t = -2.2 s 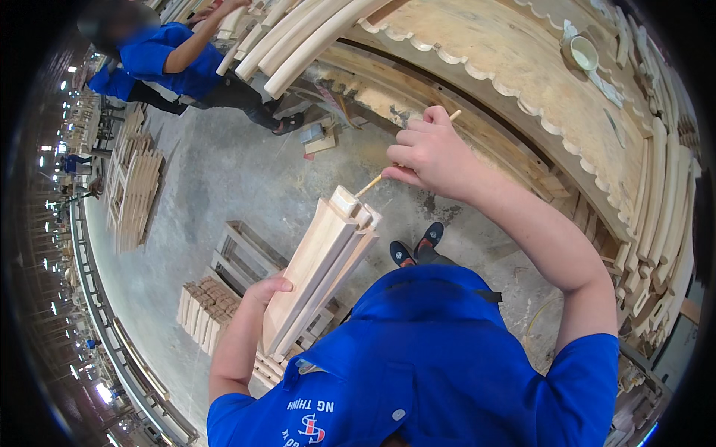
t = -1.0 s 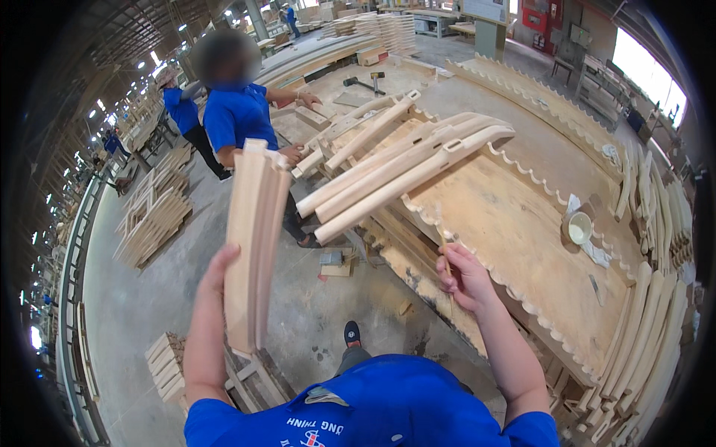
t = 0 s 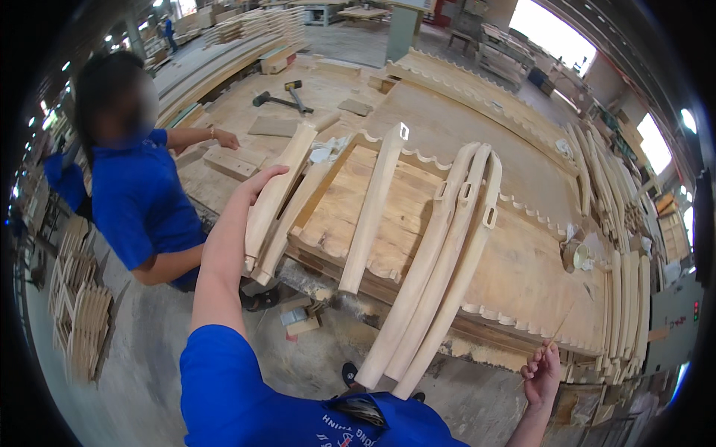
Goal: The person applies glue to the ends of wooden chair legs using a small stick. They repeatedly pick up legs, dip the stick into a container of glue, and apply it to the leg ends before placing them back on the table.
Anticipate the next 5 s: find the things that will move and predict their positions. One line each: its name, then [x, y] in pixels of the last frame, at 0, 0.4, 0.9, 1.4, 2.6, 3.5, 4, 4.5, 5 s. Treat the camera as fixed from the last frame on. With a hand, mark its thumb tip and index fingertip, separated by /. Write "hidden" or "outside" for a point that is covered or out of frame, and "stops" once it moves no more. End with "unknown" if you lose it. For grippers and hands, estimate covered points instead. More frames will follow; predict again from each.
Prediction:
thin wooden glue stick: [530, 334] [535, 343] [528, 329] [555, 381] [629, 397] [648, 371] [637, 367] [636, 377] [646, 375]
bundle of wooden chair legs: [277, 196] [279, 201] [290, 206] [312, 229] hidden hidden hidden hidden hidden
left hand: [289, 166]/[295, 181] [292, 185]/[291, 192] [302, 184]/[289, 186] [507, 243]/[506, 203] [565, 414]/[566, 409] [625, 391]/[626, 389] [614, 397]/[614, 395] [612, 400]/[609, 396] [633, 368]/[626, 361]

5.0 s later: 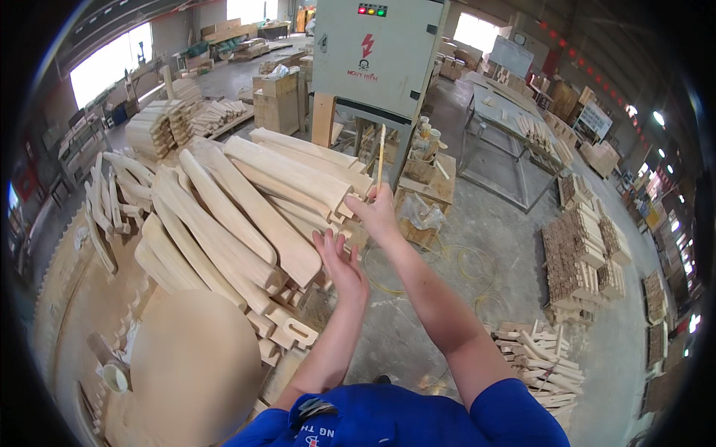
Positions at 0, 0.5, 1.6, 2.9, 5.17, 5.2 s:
thin wooden glue stick: [379, 170] [374, 168] [491, 256] [427, 278] [124, 352] [124, 351]
bundle of wooden chair legs: [286, 177] [282, 174] [271, 157] [310, 215] hidden hidden
left hand: [324, 239]/[317, 232] [299, 165]/[298, 170] [299, 164]/[259, 148] [433, 254]/[332, 210] unknown
right hand: [347, 198]/[371, 194] [340, 193]/[363, 192] [482, 253]/[480, 256] [424, 272]/[406, 263] [118, 351]/[117, 345] [117, 348]/[116, 342]

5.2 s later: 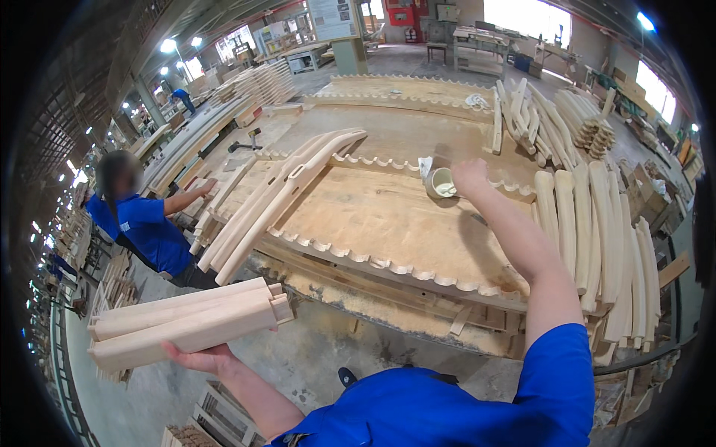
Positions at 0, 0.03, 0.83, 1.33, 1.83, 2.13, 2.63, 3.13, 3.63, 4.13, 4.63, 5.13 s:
thin wooden glue stick: [461, 186] [462, 186] [469, 198] [478, 199] [469, 200] [325, 260] [233, 329] [231, 342] [237, 343] [246, 344] [257, 356] [246, 379]
bundle of wooden chair legs: [190, 323] [192, 321] [196, 287] [201, 311] [174, 332] [173, 350] [166, 378] [168, 381] [171, 379] [171, 381] [170, 384] [158, 416]
left hand: [161, 344]/[166, 318] [162, 343]/[167, 317] [160, 298]/[168, 279] [165, 317]/[174, 303] [151, 344]/[156, 324] [148, 350]/[156, 349] [142, 378]/[149, 377] [139, 380]/[148, 377] [139, 381]/[149, 380] [138, 383]/[148, 381] [139, 396]/[140, 381] [142, 439]/[123, 403]
right hand: [461, 179]/[462, 177] [463, 178]/[464, 175] [475, 205]/[479, 206] [480, 203]/[483, 204] [464, 201]/[466, 202] [333, 258]/[332, 261] [239, 327]/[243, 322] [236, 339]/[240, 336] [242, 342]/[250, 338] [252, 343]/[258, 338] [256, 356]/[262, 350] [254, 375]/[264, 376]

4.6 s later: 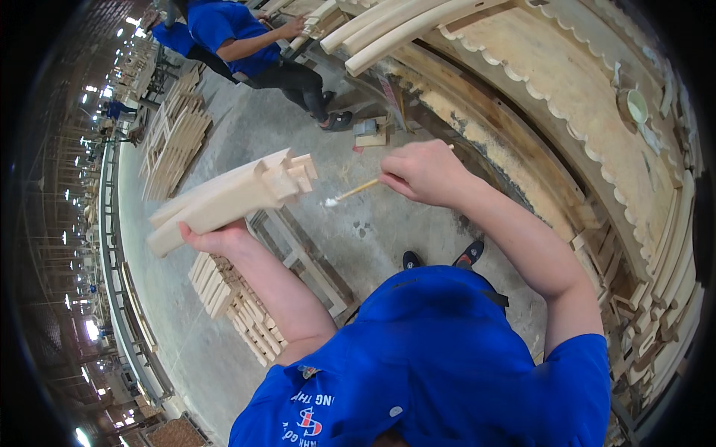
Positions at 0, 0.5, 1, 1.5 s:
thin wooden glue stick: [388, 175] [372, 209] [369, 209] [389, 215]
bundle of wooden chair legs: [232, 200] [204, 256] [207, 250] [207, 247]
left hand: [180, 223]/[188, 199] [171, 297]/[151, 243] [164, 289]/[151, 236] [184, 294]/[149, 233]
right hand: [387, 176]/[398, 169] [393, 206]/[401, 210] [387, 211]/[396, 210] [404, 218]/[412, 217]

